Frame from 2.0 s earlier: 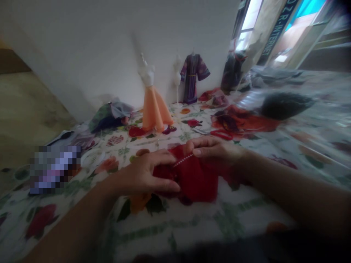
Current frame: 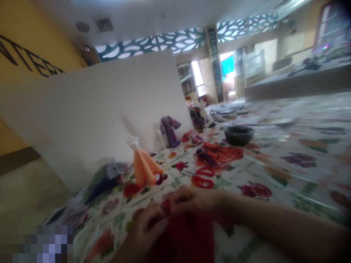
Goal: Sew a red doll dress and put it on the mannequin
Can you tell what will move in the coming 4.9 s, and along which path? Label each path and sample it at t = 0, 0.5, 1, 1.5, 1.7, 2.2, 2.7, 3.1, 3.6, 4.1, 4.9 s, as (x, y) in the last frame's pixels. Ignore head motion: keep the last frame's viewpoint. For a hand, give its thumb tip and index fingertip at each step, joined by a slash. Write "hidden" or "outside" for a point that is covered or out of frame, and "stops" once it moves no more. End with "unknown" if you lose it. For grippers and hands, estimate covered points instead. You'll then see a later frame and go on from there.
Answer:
red doll dress: (186, 235) (188, 236) (188, 236) (187, 240) (187, 241) (186, 240) (184, 240) (177, 234) (177, 231) stops
short strand of white beads: hidden (168, 216) (168, 215) hidden hidden hidden hidden (164, 208) (164, 207) (163, 205) (166, 207)
left hand: (170, 218)/(166, 227) (166, 216)/(163, 228) (165, 215)/(164, 224) (168, 216)/(165, 227) (168, 217)/(166, 226) (167, 216)/(168, 226) (166, 211)/(168, 224) (156, 207)/(156, 218) (154, 206)/(153, 217) (153, 204)/(152, 214) (157, 207)/(158, 216)
right hand: (172, 218)/(176, 217) (172, 220)/(176, 218) (172, 216)/(175, 216) (172, 220)/(176, 219) (172, 220)/(175, 219) (172, 222)/(176, 222) (171, 221)/(175, 221) (172, 209)/(176, 211) (173, 203)/(174, 207) (173, 200)/(172, 203) (175, 193)/(169, 204)

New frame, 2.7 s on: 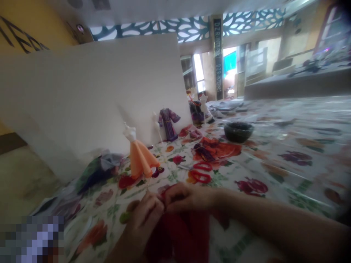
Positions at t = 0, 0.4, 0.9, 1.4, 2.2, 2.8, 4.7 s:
red doll dress: (181, 234) (173, 228) (174, 225) (173, 224) (171, 225) (173, 225) hidden
left hand: (163, 205)/(164, 217) (153, 200)/(152, 211) (150, 199)/(149, 210) (149, 197)/(148, 207) (153, 201)/(154, 209) (156, 205)/(156, 209) unknown
right hand: (168, 215)/(172, 214) (170, 203)/(174, 205) (172, 197)/(172, 201) (172, 194)/(169, 197) (173, 187)/(167, 198) (169, 192)/(168, 197) (183, 202)/(177, 193)

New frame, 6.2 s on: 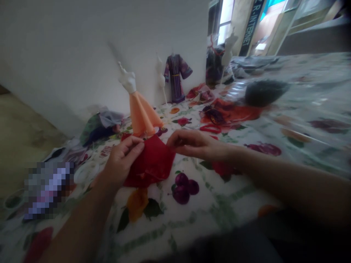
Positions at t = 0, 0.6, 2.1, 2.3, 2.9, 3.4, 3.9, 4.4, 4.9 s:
red doll dress: (150, 161) (157, 160) (162, 166) (171, 160) (170, 148) (172, 144) stops
left hand: (144, 144)/(143, 147) (150, 150)/(151, 149) (142, 153)/(145, 144) (168, 163)/(174, 160) (196, 168)/(193, 169) (197, 163)/(193, 166) (199, 164)/(193, 165) (195, 158)/(195, 164) (192, 162)/(196, 165)
right hand: (174, 153)/(169, 150) (182, 137)/(186, 140) (180, 140)/(175, 140) (181, 141)/(176, 139) (182, 138)/(176, 140) stops

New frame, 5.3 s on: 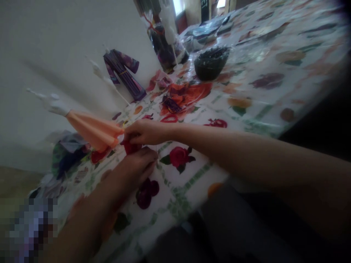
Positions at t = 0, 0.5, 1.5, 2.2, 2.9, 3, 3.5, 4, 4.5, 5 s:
red doll dress: (129, 149) (130, 148) (128, 145) (125, 180) (126, 177) (127, 177) (122, 177) stops
short strand of white beads: hidden hidden hidden (142, 164) (145, 151) (142, 152) (138, 157) (133, 160) (130, 165) (129, 172)
left hand: (154, 161)/(159, 161) (157, 160)/(159, 162) (152, 154)/(151, 159) (137, 148)/(137, 151) (136, 151)/(133, 153) (135, 150)/(132, 152) (127, 154)/(123, 156) (126, 158)/(126, 162) (121, 164)/(127, 155) (121, 176)/(129, 163)
right hand: (135, 140)/(128, 146) (136, 141)/(129, 148) (135, 139)/(129, 145) (137, 136)/(133, 140) (158, 145)/(159, 150) (158, 145)/(159, 150) (132, 138)/(138, 140) (133, 164)/(137, 163) (120, 176)/(121, 174) (119, 182)/(114, 184)

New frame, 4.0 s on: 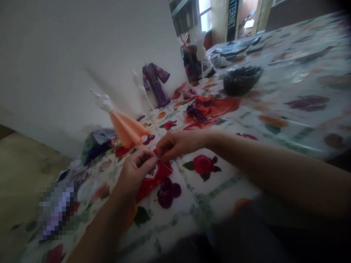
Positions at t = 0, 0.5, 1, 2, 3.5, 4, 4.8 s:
short strand of white beads: (159, 159) (154, 164) (152, 170) (157, 159) (149, 155) (156, 164) (159, 177)
left hand: (156, 156)/(154, 160) (152, 160)/(157, 153) (153, 171)/(159, 161) (154, 164)/(153, 165) (146, 156)/(146, 162) (151, 168)/(150, 173) (156, 178)/(153, 183)
right hand: (163, 162)/(166, 162) (155, 170)/(153, 168) (155, 175)/(150, 176) (169, 143)/(177, 142) (160, 158)/(146, 144) (163, 164)/(138, 145) (169, 170)/(145, 160)

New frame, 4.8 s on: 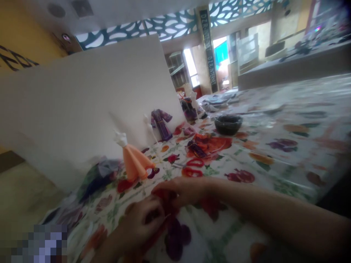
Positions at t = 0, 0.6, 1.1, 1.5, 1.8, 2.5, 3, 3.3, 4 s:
red doll dress: (163, 212) (154, 219) stops
short strand of white beads: (167, 216) (164, 209) (162, 207) stops
left hand: (164, 217)/(161, 223) (160, 214)/(160, 218) (157, 211)/(158, 214) stops
right hand: (177, 208)/(152, 195) (172, 200)/(163, 198) (169, 205)/(168, 207) (168, 206)/(166, 206) (170, 207)/(167, 207) (170, 208)/(168, 207) (169, 208)/(167, 207) (167, 208)/(166, 207) (165, 208)/(165, 207)

